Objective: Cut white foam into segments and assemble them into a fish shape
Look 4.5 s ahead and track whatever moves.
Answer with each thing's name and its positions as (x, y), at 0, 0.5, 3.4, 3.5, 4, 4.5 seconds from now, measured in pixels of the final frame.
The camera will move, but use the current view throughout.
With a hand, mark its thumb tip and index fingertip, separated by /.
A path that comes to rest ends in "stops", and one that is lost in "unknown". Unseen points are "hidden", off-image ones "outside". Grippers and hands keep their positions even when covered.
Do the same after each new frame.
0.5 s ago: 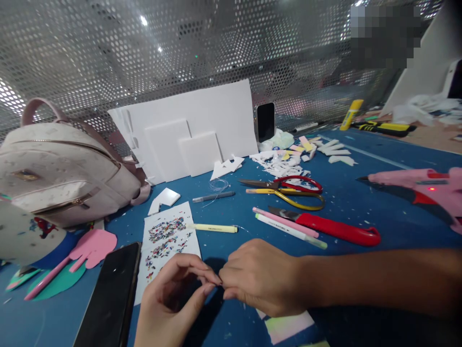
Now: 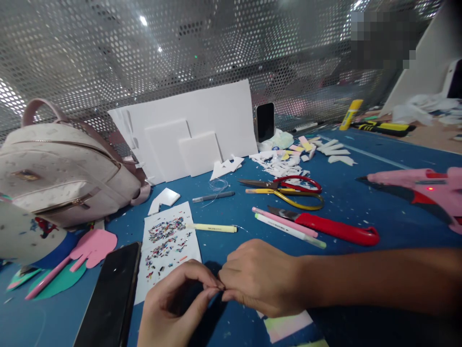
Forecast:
thin clear fishing line: (220, 287) (218, 285) (229, 185) (229, 185) (215, 186) (244, 192)
left hand: (213, 283)/(216, 290) (215, 281)/(210, 283) (231, 181)/(224, 184) (231, 181)/(221, 185) (221, 177)/(218, 179) (253, 213)/(255, 210)
right hand: (221, 300)/(230, 292) (220, 296)/(219, 285) (292, 205)/(270, 186) (260, 199)/(250, 190) (215, 186)/(216, 190) (230, 155)/(231, 161)

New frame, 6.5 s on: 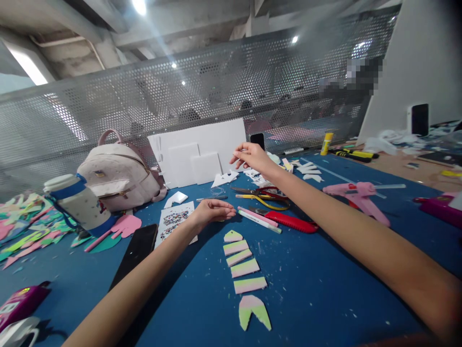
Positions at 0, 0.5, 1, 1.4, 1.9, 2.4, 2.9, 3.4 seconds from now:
thin clear fishing line: (233, 183) (230, 181) (219, 184) stops
left hand: (231, 208)/(232, 208) (223, 208)/(222, 210) (180, 218)/(178, 218) (181, 222)/(180, 220) (189, 221)/(188, 219) (190, 222)/(188, 220) (190, 222)/(188, 220) (190, 219)/(189, 217)
right hand: (231, 151)/(231, 154) (231, 149)/(230, 153) (217, 164)/(221, 166) stops

